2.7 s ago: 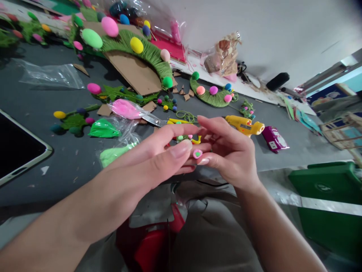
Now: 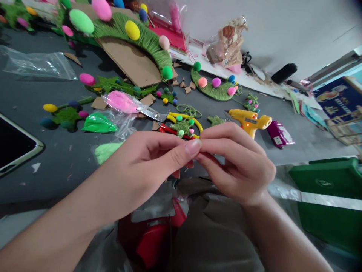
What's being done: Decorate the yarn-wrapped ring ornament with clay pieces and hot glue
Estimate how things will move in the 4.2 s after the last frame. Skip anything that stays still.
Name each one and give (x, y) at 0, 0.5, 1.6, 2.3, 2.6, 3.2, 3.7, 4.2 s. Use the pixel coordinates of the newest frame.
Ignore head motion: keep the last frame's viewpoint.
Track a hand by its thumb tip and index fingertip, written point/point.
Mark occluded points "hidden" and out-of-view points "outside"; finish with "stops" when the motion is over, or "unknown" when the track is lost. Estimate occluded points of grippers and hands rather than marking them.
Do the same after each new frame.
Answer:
small green and pink clay piece: hidden (197, 139) (194, 138) (191, 143) (192, 140) (195, 134) (196, 135) (195, 139)
left hand: (202, 149)/(194, 171) (192, 143)/(191, 151) (193, 135)/(191, 155) (193, 140)/(187, 157) (196, 140)/(192, 155) (193, 133)/(195, 147) (199, 148)/(198, 152) (201, 146)/(195, 132)
right hand: (197, 154)/(190, 155) (201, 143)/(200, 136) (202, 136)/(202, 134) (194, 148)/(190, 136) (190, 152)/(185, 140) (203, 137)/(200, 131) (199, 136)/(197, 137) (198, 141)/(195, 123)

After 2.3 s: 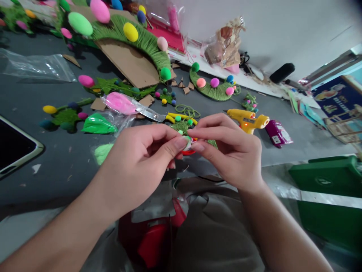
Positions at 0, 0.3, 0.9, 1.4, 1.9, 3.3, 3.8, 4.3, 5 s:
small green and pink clay piece: (188, 143) (190, 140) (193, 134) (194, 135) (192, 139) (193, 141) (190, 141) (193, 132) (197, 128)
left hand: (191, 139)/(185, 157) (194, 139)/(190, 155) (191, 132)/(193, 147) (197, 147)/(195, 151) (198, 146)/(192, 132) (188, 140)/(183, 128) (198, 148)/(190, 123) (190, 137)/(186, 117) (195, 144)/(189, 119)
right hand: (192, 148)/(188, 135) (188, 152)/(183, 140) (200, 137)/(198, 130) (196, 136)/(195, 137) (195, 141)/(193, 123) (193, 145)/(194, 144) (190, 145)/(184, 137) (195, 136)/(193, 123) (200, 129)/(195, 121)

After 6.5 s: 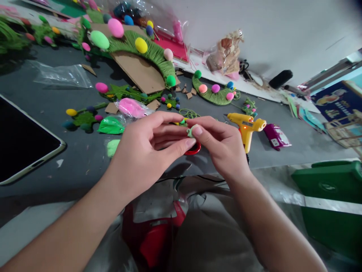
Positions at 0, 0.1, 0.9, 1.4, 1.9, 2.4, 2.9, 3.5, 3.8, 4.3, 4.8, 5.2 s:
small green and pink clay piece: (190, 133) (185, 136) (188, 139) (188, 135) (192, 135) (192, 129) (195, 130) (192, 132) (191, 133) (188, 150) (190, 144) (188, 145)
left hand: (195, 140)/(188, 123) (196, 140)/(188, 122) (194, 139)/(185, 119) (196, 144)/(187, 118) (200, 148)/(189, 118) (199, 145)/(188, 121) (194, 135)/(188, 123) (194, 135)/(183, 122) (192, 136)/(191, 124) (195, 158)/(188, 140) (197, 155)/(190, 132) (192, 154)/(188, 139)
right hand: (191, 127)/(188, 125) (186, 133)/(182, 128) (189, 132)/(189, 135) (186, 136)/(183, 132) (184, 138)/(182, 130) (194, 128)/(191, 119) (198, 123)/(189, 129) (198, 125)/(192, 130) (192, 130)/(191, 122) (189, 150)/(189, 154) (190, 149)/(188, 141) (194, 142)/(191, 142)

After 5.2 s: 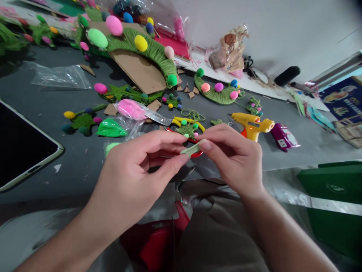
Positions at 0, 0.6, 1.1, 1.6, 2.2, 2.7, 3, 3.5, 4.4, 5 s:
small green and pink clay piece: (191, 150) (176, 141) hidden hidden hidden hidden hidden hidden hidden hidden
plastic bag of pink clay: (132, 110) (132, 110) (134, 113) (139, 114) (169, 126) (173, 133) (175, 136) (178, 140) (180, 145) (147, 116)
left hand: (195, 159)/(191, 143) (172, 136)/(170, 127) (137, 121)/(137, 103) (140, 117)/(135, 107) (169, 132)/(171, 125) (172, 138)/(174, 131) (174, 140)/(174, 133) (173, 140)/(178, 136) (177, 143)/(179, 143) (138, 121)/(143, 106)
right hand: (198, 146)/(195, 145) (168, 171)/(166, 132) (174, 162)/(174, 137) (180, 156)/(175, 140) (193, 141)/(187, 131) (196, 139)/(187, 133) (192, 141)/(186, 136) (185, 150)/(187, 139) (182, 149)/(185, 150) (200, 128)/(196, 127)

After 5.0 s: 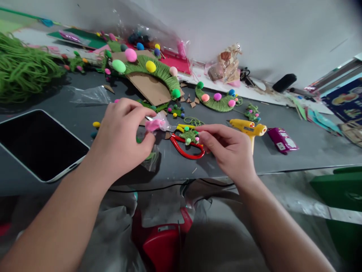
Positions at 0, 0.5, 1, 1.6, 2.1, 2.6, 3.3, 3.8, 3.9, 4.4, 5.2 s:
small green and pink clay piece: hidden (187, 134) (185, 128) (186, 127) (193, 117) (203, 120) (195, 122) (195, 125) (194, 119) (196, 119) (200, 120)
left hand: (150, 128)/(153, 116) (181, 125)/(178, 122) (206, 127)/(194, 129) (200, 128)/(187, 125) (187, 118)/(182, 126) (209, 131)/(202, 129) (204, 132)/(192, 128) (208, 136)/(197, 129) (205, 132)/(193, 130) (212, 135)/(197, 130) (208, 134)/(199, 133)
right hand: (199, 133)/(196, 132) (192, 133)/(186, 129) (185, 138)/(176, 131) (185, 132)/(185, 115) (204, 120)/(206, 114) (192, 133)/(196, 113) (202, 118)/(203, 120) (191, 127)/(188, 126) (198, 119)/(196, 123) (189, 126)/(185, 125) (209, 109)/(203, 114)

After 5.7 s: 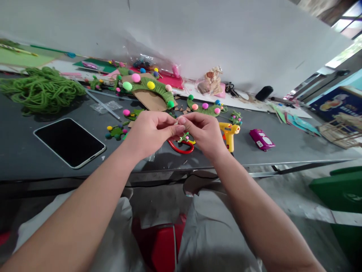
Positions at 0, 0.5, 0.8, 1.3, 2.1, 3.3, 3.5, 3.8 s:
small green and pink clay piece: (178, 122) (177, 121) (184, 118) (187, 118) (180, 125) (177, 124) (172, 124) (175, 121)
left hand: (187, 130)/(182, 130) (187, 128)/(185, 127) (188, 130)/(186, 127) (190, 127)/(187, 126) (192, 133)/(188, 130) (175, 119)/(172, 128) (179, 121)/(173, 131) (175, 122)/(169, 132)
right hand: (178, 119)/(177, 122) (177, 120)/(178, 121) (190, 112)/(188, 112) (196, 106)/(193, 112) (181, 118)/(178, 121) (182, 120)/(182, 123) (170, 132)/(170, 122) (179, 120)/(179, 125)

